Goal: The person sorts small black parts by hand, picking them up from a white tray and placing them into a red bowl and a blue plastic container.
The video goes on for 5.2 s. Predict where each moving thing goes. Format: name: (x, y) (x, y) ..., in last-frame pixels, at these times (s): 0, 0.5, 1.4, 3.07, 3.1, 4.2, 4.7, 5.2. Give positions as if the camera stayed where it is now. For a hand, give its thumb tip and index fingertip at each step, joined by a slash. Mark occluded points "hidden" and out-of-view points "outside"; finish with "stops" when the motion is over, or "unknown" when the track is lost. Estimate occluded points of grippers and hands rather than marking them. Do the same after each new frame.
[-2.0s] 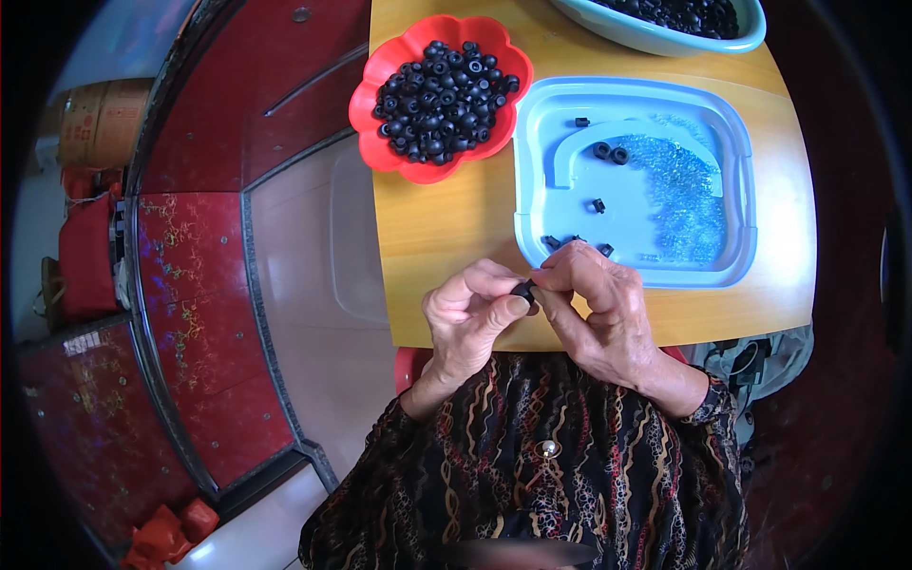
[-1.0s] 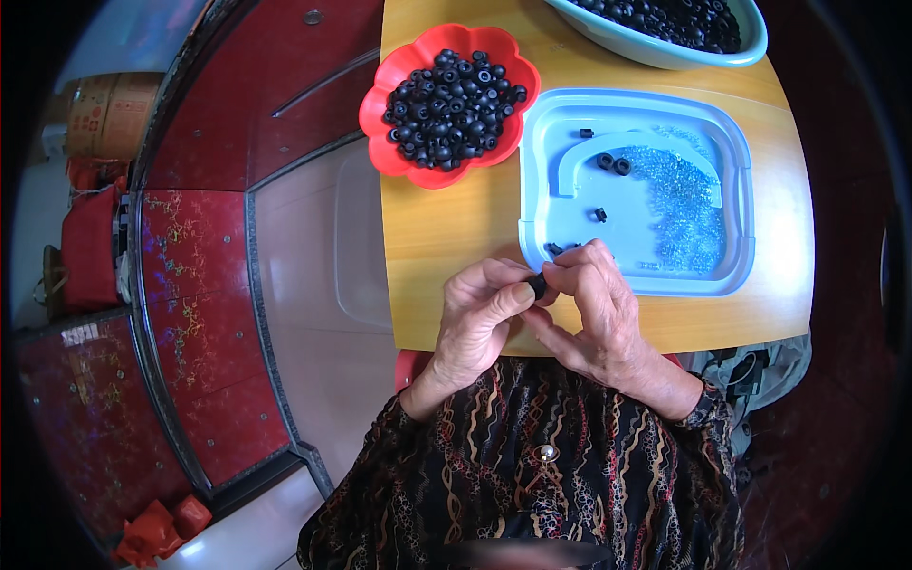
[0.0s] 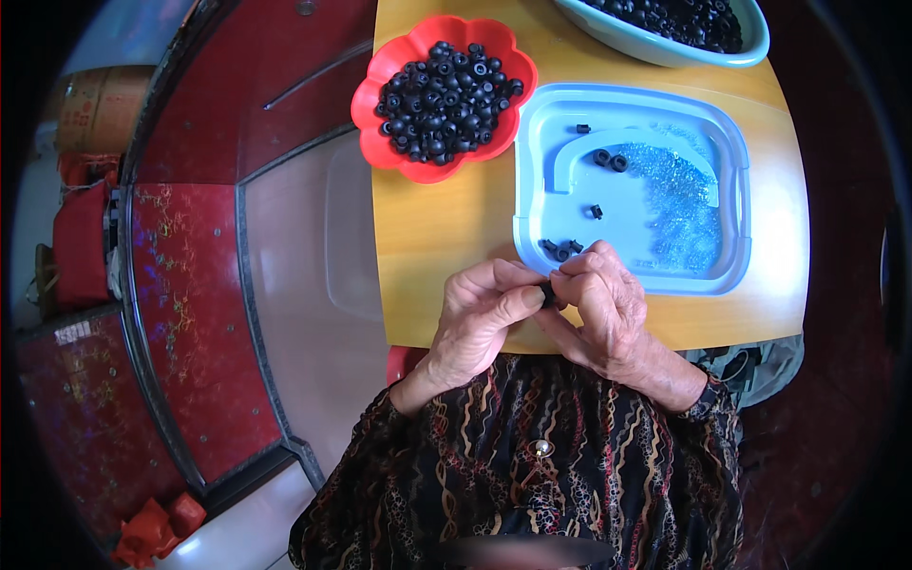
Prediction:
left hand: (537, 292)/(542, 279) (543, 269)/(557, 259) (538, 268)/(554, 261) (539, 288)/(544, 280) (537, 288)/(543, 280) (543, 293)/(545, 285) stops
right hand: (551, 300)/(566, 285) (555, 290)/(567, 274) (549, 288)/(560, 270) (552, 300)/(580, 279) (552, 301)/(581, 279) (557, 296)/(586, 285) (552, 301)/(580, 296) (553, 302)/(582, 282)

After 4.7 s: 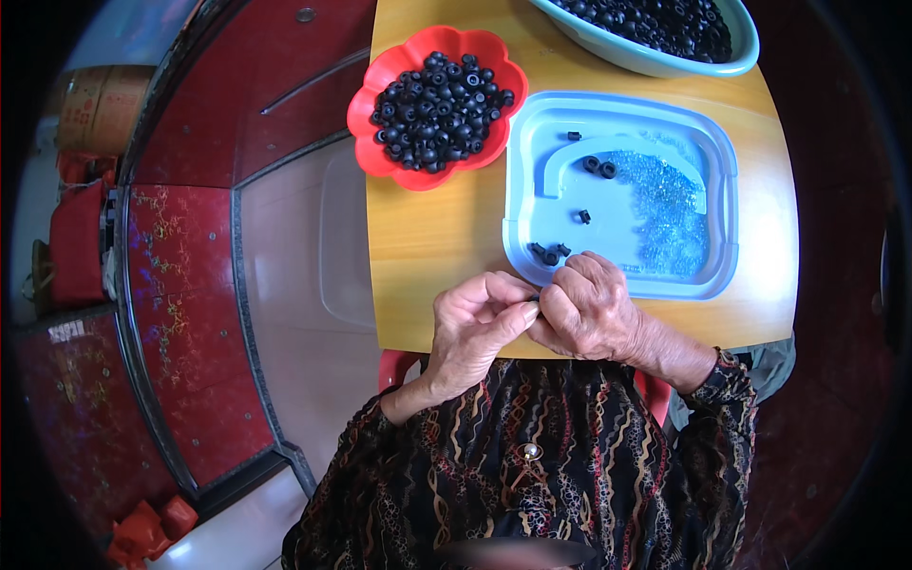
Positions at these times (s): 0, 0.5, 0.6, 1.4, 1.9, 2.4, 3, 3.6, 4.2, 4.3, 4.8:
black rounded plastic cap: (534, 301) (540, 299) (538, 295) (531, 309) (448, 213) hidden hidden hidden hidden hidden hidden
black rounded plastic cap: (608, 170) (608, 170) (608, 170) (608, 170) (608, 170) (608, 170) (591, 220) (513, 321) (503, 308) (507, 313) (502, 305)
left hand: (533, 305)/(535, 297) (532, 301)/(534, 292) (522, 294)/(528, 287) (508, 301)/(522, 303) (437, 218)/(441, 209) (421, 172)/(420, 154) (518, 283)/(524, 270) (511, 327)/(517, 304) (497, 309)/(507, 291) (501, 311)/(511, 293) (495, 306)/(504, 288)
right hand: (540, 307)/(567, 302) (541, 308)/(569, 289) (535, 311)/(557, 279) (533, 321)/(537, 280) (593, 273)/(599, 243) (653, 210)/(654, 194) (602, 228)/(599, 207) (672, 250)/(678, 247) (664, 233)/(660, 221) (665, 243)/(661, 231) (646, 219)/(643, 210)

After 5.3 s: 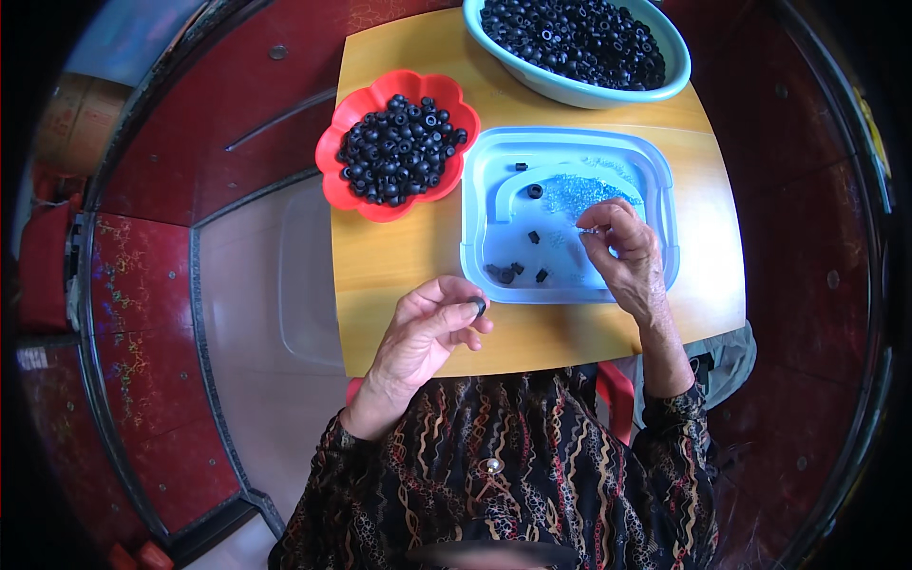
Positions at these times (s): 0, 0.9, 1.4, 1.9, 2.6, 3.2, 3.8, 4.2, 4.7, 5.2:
black rounded plastic cap: (477, 306) hidden hidden (519, 251) (489, 289) (498, 295) (499, 334) (476, 329) (456, 331) (470, 323)
small black plastic insert: hidden hidden hidden hidden hidden (516, 271) (516, 271) (516, 271) (515, 277) (494, 301)
tiny metal spring: (586, 231) (557, 252) (586, 239) (580, 250) (517, 281) (502, 292) (489, 314) (481, 327) (464, 328) (482, 319)
left hand: (470, 304)/(476, 289) (549, 240)/(548, 265) (556, 234)/(550, 268) (510, 249)/(524, 232) (494, 302)/(487, 274) (505, 310)/(487, 287) (497, 344)/(500, 321) (471, 337)/(473, 319) (456, 338)/(457, 318) (475, 329)/(473, 313)
right hand: (590, 235)/(589, 224) (570, 262)/(575, 248) (600, 242)/(603, 234) (590, 255)/(595, 247) (536, 291)/(539, 280) (520, 303)/(522, 286) (508, 340)/(515, 320) (560, 248)/(548, 223) (542, 271)/(528, 259) (523, 300)/(508, 286)

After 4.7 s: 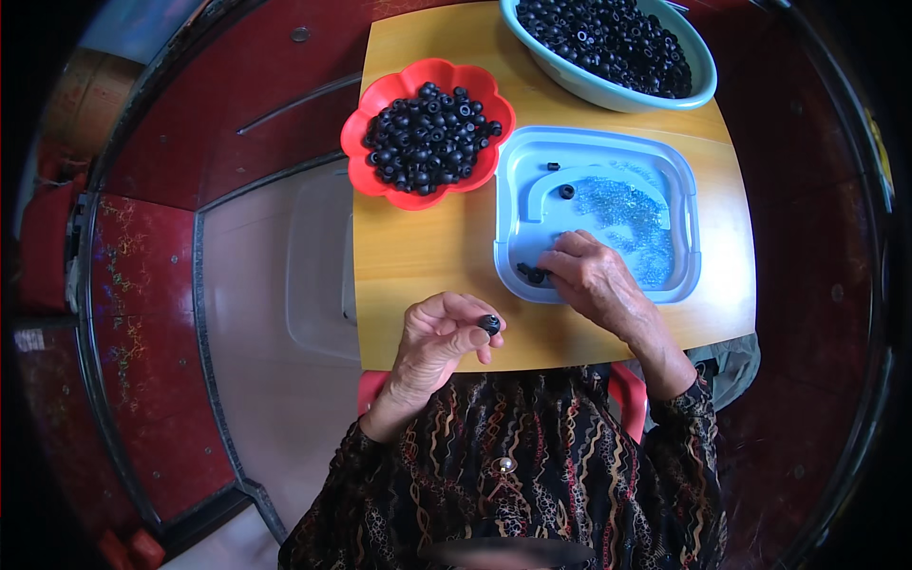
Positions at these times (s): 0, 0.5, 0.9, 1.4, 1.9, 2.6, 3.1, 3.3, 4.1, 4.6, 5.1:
black rounded plastic cap: (489, 325) (510, 316) (522, 315) (521, 314) (520, 320) (520, 315) (514, 318) (508, 323) (467, 335) (467, 330) (470, 320)
small black plastic insert: (546, 272) (539, 295) (541, 299) (555, 296) (548, 300) (546, 301) (540, 303) (532, 307) (482, 321) (479, 317) (488, 303)
tiny metal spring: (492, 322) (514, 313) (525, 312) (522, 310) (524, 316) hidden hidden hidden hidden hidden hidden
left hand: (483, 332)/(485, 311) (506, 324)/(505, 307) (518, 322)/(519, 302) (513, 324)/(514, 303) (518, 338)/(513, 306) (520, 331)/(515, 303) (515, 333)/(507, 310) (511, 335)/(503, 312) (474, 346)/(457, 323) (474, 340)/(457, 319) (480, 330)/(464, 311)
right hand: (566, 269)/(553, 256) (554, 296)/(540, 281) (547, 306)/(533, 283) (558, 296)/(548, 279) (549, 303)/(542, 283) (544, 308)/(546, 287) (539, 310)/(545, 295) (536, 317)/(542, 303) (502, 321)/(493, 305) (498, 331)/(495, 308) (498, 321)/(499, 302)

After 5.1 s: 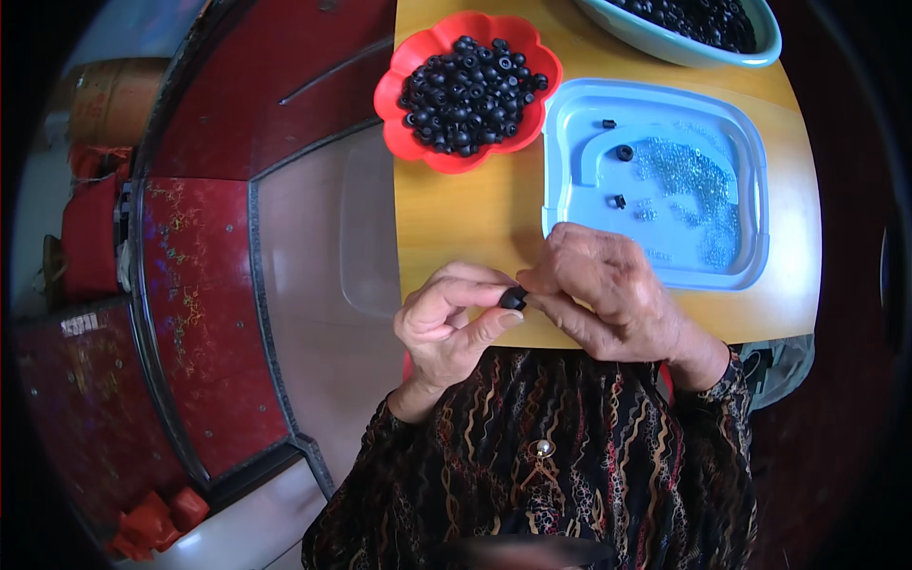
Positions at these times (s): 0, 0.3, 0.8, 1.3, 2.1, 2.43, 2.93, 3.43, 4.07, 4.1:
black rounded plastic cap: (512, 299) (511, 300) (519, 306) (519, 305) (524, 295) (528, 288) (542, 284) (530, 286) (518, 298) (519, 298)
small black plastic insert: (520, 292) (520, 289) (529, 297) (525, 298) hidden hidden hidden (540, 276) (528, 286) (528, 286)
left hand: (522, 311)/(505, 289) (522, 311)/(504, 286) (526, 319)/(509, 294) (524, 315)/(512, 296) (527, 305)/(520, 290) (522, 292)/(523, 281) (531, 287)/(539, 265) (530, 293)/(528, 275) (522, 311)/(513, 290) (521, 311)/(513, 290)
right hand: (540, 303)/(542, 283) (541, 292)/(539, 276) (549, 297)/(562, 292) (548, 305)/(549, 294) (551, 293)/(553, 286) (544, 305)/(544, 269) (552, 295)/(556, 261) (561, 282)/(560, 265) (548, 291)/(552, 287) (547, 290)/(553, 288)

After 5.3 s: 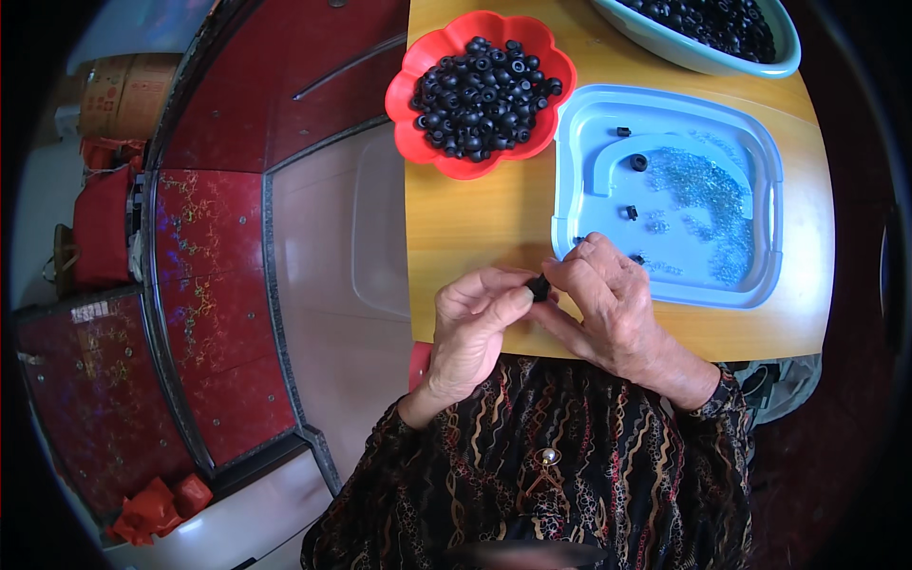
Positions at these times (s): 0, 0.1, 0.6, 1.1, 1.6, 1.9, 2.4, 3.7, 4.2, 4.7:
black rounded plastic cap: (537, 288) (539, 291) (538, 290) (536, 291) (535, 297) (535, 299) (532, 288) hidden (546, 288) (553, 278)
left hand: (522, 287)/(531, 271) (522, 288)/(532, 275) (529, 295)/(531, 280) (531, 294)/(533, 276) (532, 301)/(534, 284) (535, 304)/(537, 287) (528, 290)/(538, 274) (542, 280)/(549, 266) (546, 290)/(549, 282) (554, 283)/(557, 265)
right hand: (546, 301)/(556, 266) (550, 301)/(557, 270) (549, 301)/(557, 267) (552, 303)/(556, 273) (556, 306)/(558, 280) (556, 306)/(557, 284) (552, 297)/(553, 280) (558, 291)/(568, 276) (556, 294)/(566, 277) (566, 280)/(577, 271)

